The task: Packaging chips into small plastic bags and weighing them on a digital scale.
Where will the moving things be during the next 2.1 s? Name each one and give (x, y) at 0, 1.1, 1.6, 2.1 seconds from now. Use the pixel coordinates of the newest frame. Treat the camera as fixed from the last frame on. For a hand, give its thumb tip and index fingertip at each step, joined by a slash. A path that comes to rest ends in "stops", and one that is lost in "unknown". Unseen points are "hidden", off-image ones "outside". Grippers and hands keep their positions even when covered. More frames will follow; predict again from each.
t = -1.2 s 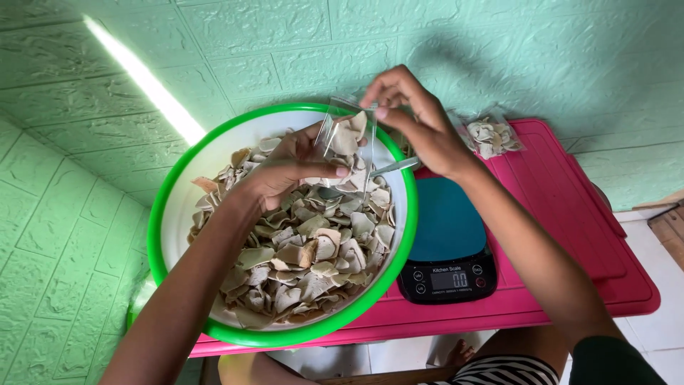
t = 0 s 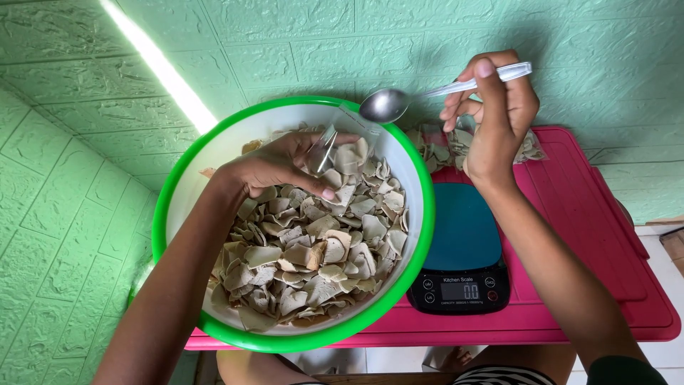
small clear plastic bag of chips: (344, 155) (340, 159) (333, 163) (308, 105)
metal spoon: (444, 91) (327, 100) (335, 109) (319, 59)
left hand: (330, 199)/(358, 138) (314, 191)/(345, 126) (306, 187)/(336, 126) (273, 102)/(300, 101)
right hand: (483, 64)/(470, 83) (326, 59)/(331, 80) (343, 61)/(347, 85) (346, 21)/(347, 43)

